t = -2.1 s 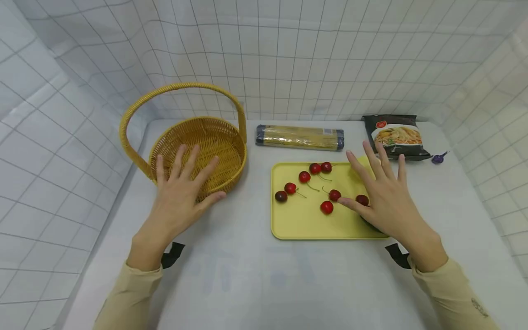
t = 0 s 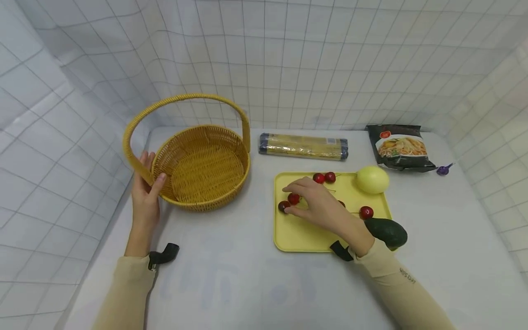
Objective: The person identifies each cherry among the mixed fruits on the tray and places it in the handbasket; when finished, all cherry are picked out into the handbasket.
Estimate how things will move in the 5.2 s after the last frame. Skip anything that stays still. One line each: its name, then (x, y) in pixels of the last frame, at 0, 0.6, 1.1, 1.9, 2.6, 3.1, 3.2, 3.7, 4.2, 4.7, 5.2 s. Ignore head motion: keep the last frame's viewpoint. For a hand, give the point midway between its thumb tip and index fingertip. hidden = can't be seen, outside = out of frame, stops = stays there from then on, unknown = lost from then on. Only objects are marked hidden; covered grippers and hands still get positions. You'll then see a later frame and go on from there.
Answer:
wicker handbasket: (201, 165) (202, 164) (209, 165) stops
dark red cherry: (284, 207) (283, 211) (283, 211) (263, 178) (190, 168) stops
red cherry: (294, 198) (294, 198) (294, 198) (294, 198) (294, 198) (294, 198) (294, 198) (281, 187) (280, 191) (282, 183) (273, 172)
left hand: (146, 164) (154, 165) (162, 167) stops
right hand: (277, 201) (273, 212) (274, 213) (252, 182) (243, 172) (272, 167) (276, 167) (273, 179) (274, 188) (273, 182) (264, 172)

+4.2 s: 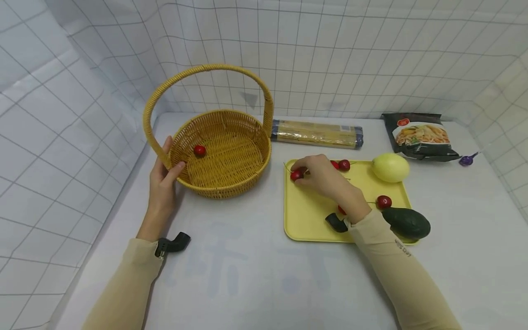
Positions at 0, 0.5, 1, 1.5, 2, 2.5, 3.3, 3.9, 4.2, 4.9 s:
red cherry: (295, 175) (297, 167) (288, 155) (263, 171) (263, 166) (231, 169) stops
right hand: (286, 177) (285, 170) (276, 158) (254, 174) (253, 170) (257, 167) (311, 140) (334, 152) (331, 163) (326, 168)

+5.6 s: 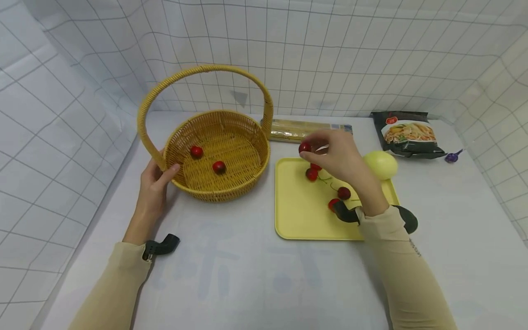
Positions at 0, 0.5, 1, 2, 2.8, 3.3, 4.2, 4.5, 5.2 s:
dark red cherry: (304, 148) (270, 158) (245, 172) stops
red cherry: (315, 166) (315, 166) (315, 166) (315, 166) (315, 166) (315, 166) (302, 153) (282, 158) (266, 162)
right hand: (293, 151) (261, 160) (264, 158) (304, 152) (306, 165) (306, 166) (290, 155) (272, 158) (261, 162)

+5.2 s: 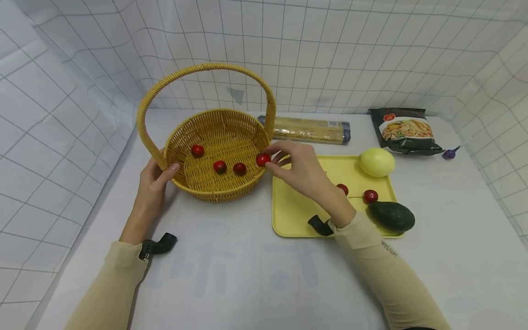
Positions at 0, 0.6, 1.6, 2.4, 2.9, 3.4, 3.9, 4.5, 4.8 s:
red cherry: (263, 159) (256, 149) stops
red cherry: (307, 173) (307, 173) (306, 173) (306, 172) (299, 162) (276, 157) (265, 162) (238, 162) (238, 162)
right hand: (258, 160) (284, 144) (298, 165) (296, 173) (288, 164) (266, 159) (255, 165) (262, 157) (266, 158)

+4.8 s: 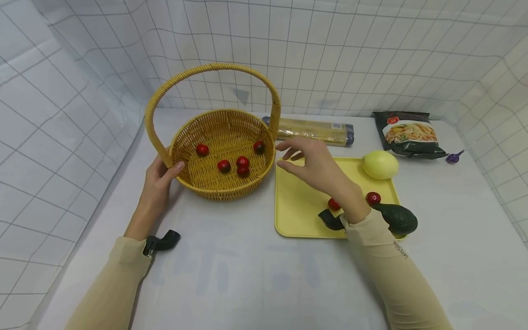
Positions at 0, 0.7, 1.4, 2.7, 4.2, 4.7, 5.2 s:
dark red cherry: (344, 191) (344, 191) (343, 191) (326, 172) (204, 175) (195, 164) (195, 164)
right hand: (270, 158) (311, 168) (332, 185) (313, 175) (193, 167) (225, 154) (276, 157)

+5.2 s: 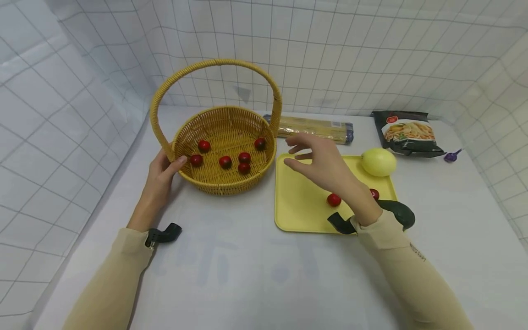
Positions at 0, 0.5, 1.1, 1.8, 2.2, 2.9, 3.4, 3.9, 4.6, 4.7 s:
bright red cherry: (334, 200) (334, 200) (334, 200) (332, 196) (329, 191) (286, 163) (242, 165) (214, 179) (208, 152) (208, 152)
right hand: (277, 153) (302, 179) (323, 194) (321, 198) (317, 192) (274, 164) (229, 166) (204, 169) (263, 158) (273, 159)

